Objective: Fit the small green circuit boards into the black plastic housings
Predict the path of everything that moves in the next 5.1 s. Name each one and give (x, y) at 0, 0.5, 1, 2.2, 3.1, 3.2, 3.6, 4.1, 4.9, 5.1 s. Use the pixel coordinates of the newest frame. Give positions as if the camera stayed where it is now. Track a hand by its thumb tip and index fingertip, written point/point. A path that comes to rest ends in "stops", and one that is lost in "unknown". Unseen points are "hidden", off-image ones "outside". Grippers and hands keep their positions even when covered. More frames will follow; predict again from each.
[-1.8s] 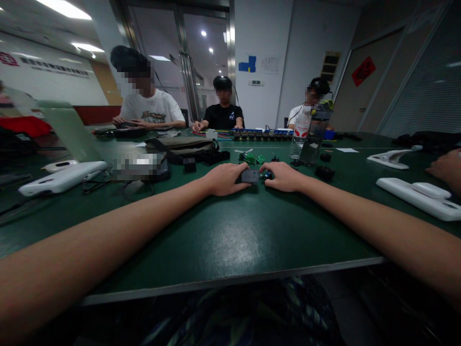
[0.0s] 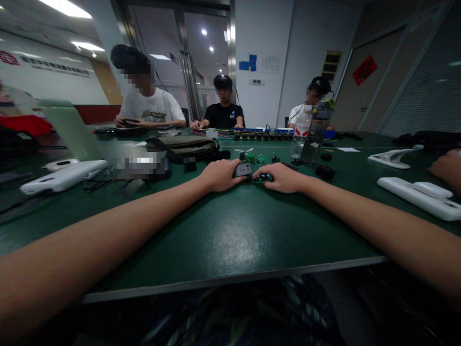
right hand: (265, 185)/(251, 181) (267, 180)/(256, 176) (270, 179)/(253, 177) (267, 177)/(254, 174) (265, 176)/(254, 177) (265, 176)/(255, 178) (262, 175)/(251, 173) (266, 175)/(255, 170) (261, 178)/(255, 175) (261, 182)/(254, 177)

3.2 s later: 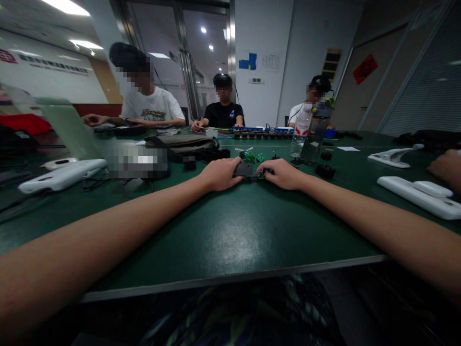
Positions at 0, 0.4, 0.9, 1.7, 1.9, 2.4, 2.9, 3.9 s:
right hand: (265, 175)/(255, 177) (262, 174)/(251, 172) (266, 175)/(255, 169) (261, 177)/(254, 174) (261, 181)/(254, 176) (263, 179)/(254, 174) (263, 173)/(255, 171) (260, 173)/(264, 172)

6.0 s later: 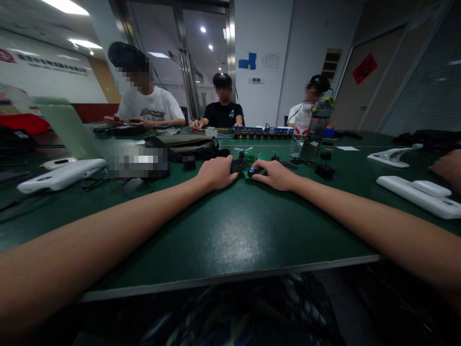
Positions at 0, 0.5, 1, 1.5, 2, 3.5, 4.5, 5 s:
left hand: (238, 174)/(230, 166) (237, 174)/(230, 166) (238, 174)/(230, 165) (238, 174)/(230, 166) (238, 174)/(230, 166) (238, 174)/(233, 166) (240, 175)/(234, 166) (246, 177)/(244, 165)
right hand: (252, 177)/(251, 173) (254, 175)/(253, 171) (255, 176)/(255, 173) (257, 167)/(251, 170) (257, 182)/(250, 169) (260, 180)/(252, 170) (256, 181)/(253, 171) (262, 178)/(255, 169)

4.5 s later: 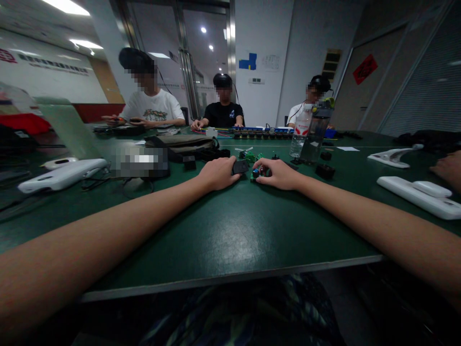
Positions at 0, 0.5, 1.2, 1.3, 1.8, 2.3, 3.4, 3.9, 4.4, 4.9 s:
black plastic housing: (240, 166) (245, 169) (247, 172) (247, 173) (246, 172) (248, 173) (251, 171) (250, 170) (255, 166) (258, 168)
left hand: (240, 175)/(234, 166) (247, 178)/(244, 165) (246, 181)/(244, 170) (247, 181)/(244, 171) (246, 181)/(244, 171) (247, 180)/(246, 169) (251, 179)/(241, 166) (249, 178)/(243, 166) (249, 176)/(243, 164) (251, 178)/(247, 163)

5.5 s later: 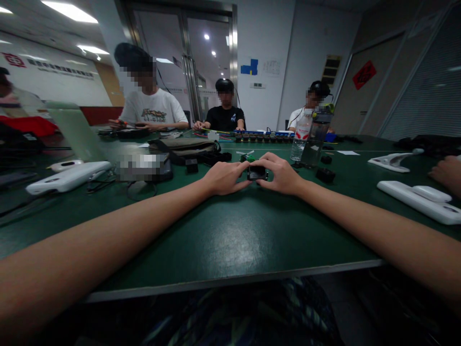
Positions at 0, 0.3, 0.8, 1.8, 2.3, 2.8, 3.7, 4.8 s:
right hand: (258, 180)/(249, 168) (259, 179)/(251, 167) (259, 178)/(252, 169) (257, 179)/(253, 169) (275, 169)/(270, 167) (258, 181)/(254, 169) (256, 181)/(249, 168) (257, 182)/(247, 170)

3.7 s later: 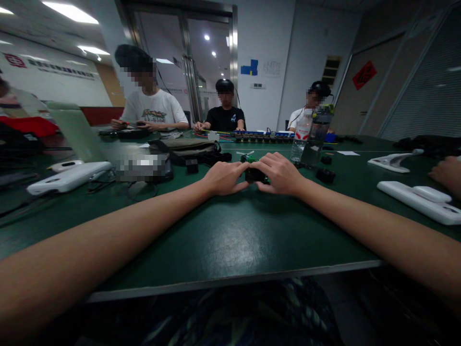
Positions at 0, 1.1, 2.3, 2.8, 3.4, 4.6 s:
right hand: (256, 181)/(249, 169) (257, 182)/(248, 170) (259, 181)/(252, 169) (262, 182)/(255, 171) (254, 186)/(248, 173) (258, 190)/(253, 178)

